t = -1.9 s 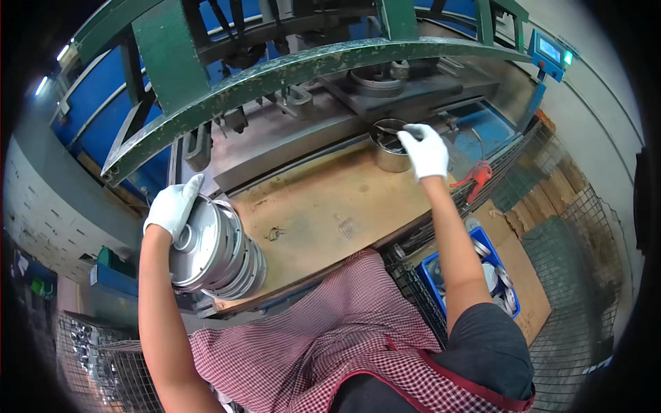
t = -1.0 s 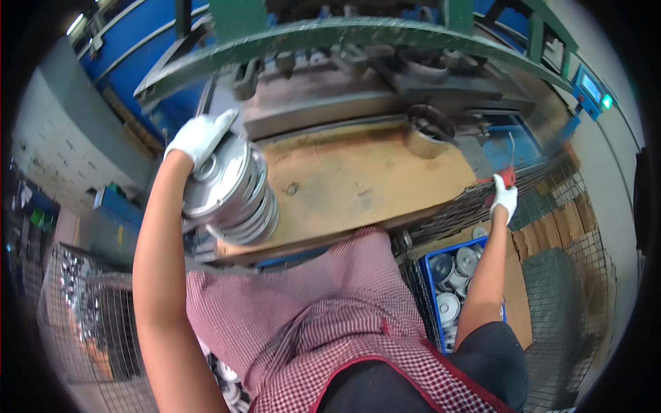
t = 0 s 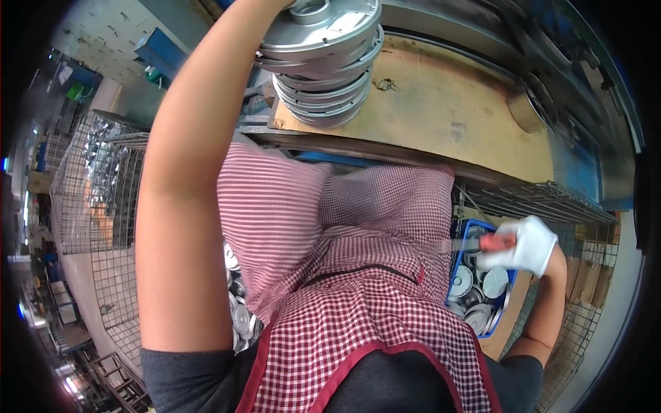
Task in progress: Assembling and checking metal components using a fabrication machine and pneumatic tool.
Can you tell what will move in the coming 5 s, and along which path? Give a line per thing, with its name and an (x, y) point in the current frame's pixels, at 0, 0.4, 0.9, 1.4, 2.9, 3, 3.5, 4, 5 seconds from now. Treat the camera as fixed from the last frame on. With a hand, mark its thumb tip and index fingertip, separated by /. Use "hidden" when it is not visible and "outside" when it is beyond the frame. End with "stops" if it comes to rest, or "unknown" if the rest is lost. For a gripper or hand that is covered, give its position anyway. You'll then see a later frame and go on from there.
red air blow gun: (496, 243) (501, 238) (482, 277) (503, 262) (553, 58) (560, 67) (579, 194) (579, 201) (579, 201)
round aluminum cover: (578, 42) (578, 42) (578, 42) (578, 42) (578, 42) (578, 42) (578, 42) (578, 42) (433, 107)
left hand: outside outside outside/(320, 9) outside/(319, 1) outside/(326, 9) outside/(327, 8) outside/(325, 9) outside/(330, 11) (397, 47)/(370, 32)
right hand: (483, 264)/(500, 251) (472, 262)/(473, 235) (477, 308)/(458, 285) (502, 302)/(482, 277) (543, 66)/(547, 76) (549, 72)/(554, 82) (568, 191)/(576, 202) (484, 29)/(486, 21) (439, 135)/(449, 130)

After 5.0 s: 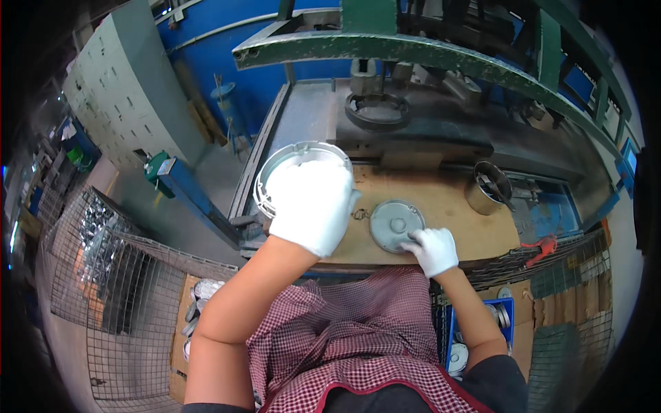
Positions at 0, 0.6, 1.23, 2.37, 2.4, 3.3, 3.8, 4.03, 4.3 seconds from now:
round aluminum cover: (303, 178) (377, 109) stops
left hand: (360, 197)/(341, 188) (378, 128)/(372, 119) (374, 121)/(369, 114) (373, 120)/(370, 114) (372, 120)/(369, 114) (369, 120)/(367, 113) (377, 120)/(371, 114) stops
right hand: (405, 245)/(413, 239) (509, 232)/(510, 233) stops

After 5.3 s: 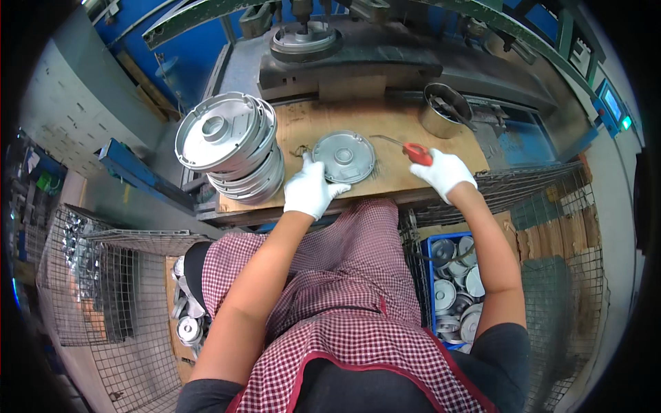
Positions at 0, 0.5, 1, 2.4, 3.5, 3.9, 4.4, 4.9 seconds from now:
red air blow gun: (416, 154) (371, 156) (403, 178) (508, 159) (510, 170) stops
round aluminum cover: (343, 157) (344, 154) (345, 154) (363, 222) (452, 366) (466, 249) hidden hidden
left hand: (344, 188)/(320, 176) (347, 186)/(322, 170) (347, 186)/(322, 170) (341, 279)/(326, 235) (336, 272)/(332, 234) (222, 175)/(215, 160) (206, 106)/(205, 102) (259, 73)/(238, 105)
right hand: (414, 168)/(428, 159) (372, 169)/(390, 161) (402, 194)/(419, 181) (494, 160)/(513, 168) (463, 339)/(456, 335) (474, 241)/(479, 244) (466, 145)/(472, 155) (472, 146)/(474, 158)

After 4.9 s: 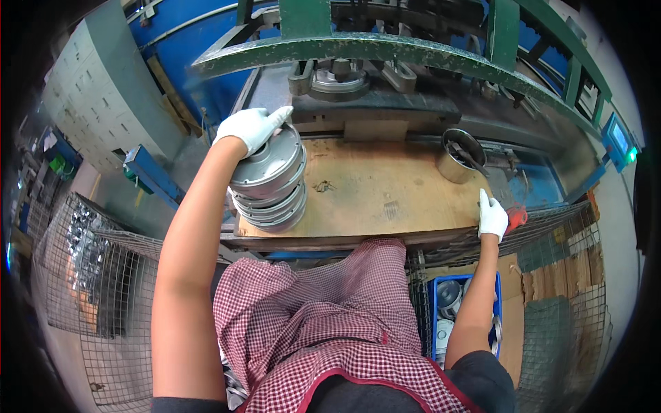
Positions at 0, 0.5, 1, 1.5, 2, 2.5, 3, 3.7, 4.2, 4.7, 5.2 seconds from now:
dark oil brush: (468, 158) (468, 158) (473, 156) (425, 76) (479, 85) (468, 153) (469, 161) stops
left hand: (292, 111)/(268, 137) (287, 109)/(265, 134) (283, 108)/(262, 133) (286, 110)/(264, 134) (285, 112)/(264, 135) (280, 109)/(259, 127) (259, 103)/(253, 109) (258, 100)/(251, 102) (319, 104)/(302, 109) (313, 97)/(307, 97) (317, 101)/(311, 98)
right hand: (482, 191)/(484, 204) (483, 191)/(488, 202) (482, 167)/(489, 168) (432, 86)/(439, 87) (476, 90)/(484, 95) (475, 151)/(479, 150) (471, 181)/(472, 192) (473, 187)/(470, 198) (504, 201)/(505, 187) (494, 178)/(499, 169) (502, 181)/(505, 171)

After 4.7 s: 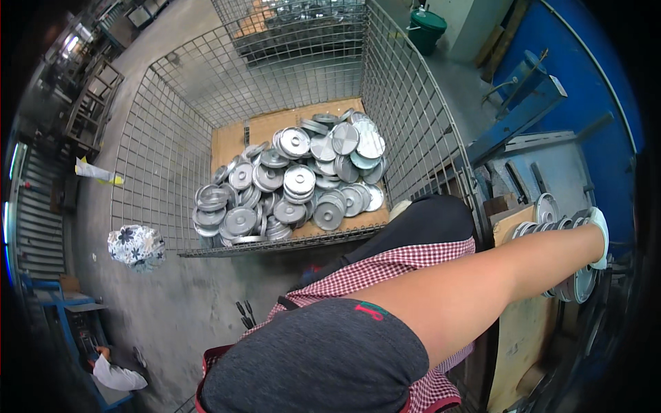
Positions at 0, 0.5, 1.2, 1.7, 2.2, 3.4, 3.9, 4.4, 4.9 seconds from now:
dark oil brush: (533, 393) (533, 393) (533, 393) (533, 393) (533, 393) (607, 312) (601, 325) (612, 274) (537, 396)
left hand: (597, 263)/(593, 248) (592, 264)/(590, 249) (604, 271)/(592, 251) (599, 260)/(579, 238) (599, 250)/(578, 229) (596, 256)/(578, 235) (595, 256)/(576, 237) (595, 258)/(577, 236) (597, 250)/(578, 227)
right hand: (509, 410)/(514, 412) outside outside (505, 411)/outside (519, 399)/outside (603, 326)/(600, 329) (600, 331)/(596, 333) (611, 285)/(604, 288) (540, 401)/(538, 404)

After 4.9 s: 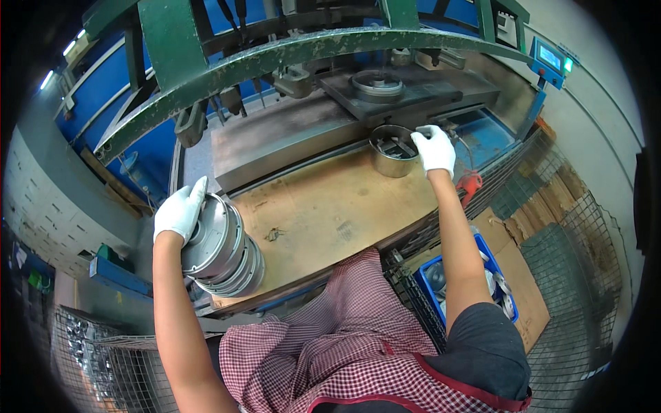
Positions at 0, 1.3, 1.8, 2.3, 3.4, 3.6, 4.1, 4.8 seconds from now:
red air blow gun: (471, 184) (471, 184) (471, 184) (471, 184) (437, 100) (422, 93) (414, 96) (376, 86)
left hand: (204, 179)/(197, 204) (212, 169)/(211, 192) (212, 170)/(207, 184) (197, 170)/(193, 201) (199, 175)/(194, 202) (199, 176)/(196, 205) (202, 177)/(198, 205) (206, 184)/(202, 209)
right hand: (412, 136)/(417, 133) (435, 161)/(437, 153) (435, 162)/(441, 161) (434, 172)/(436, 171) (434, 114)/(438, 124) (416, 105)/(428, 110) (408, 109)/(420, 114) (372, 100)/(384, 99)

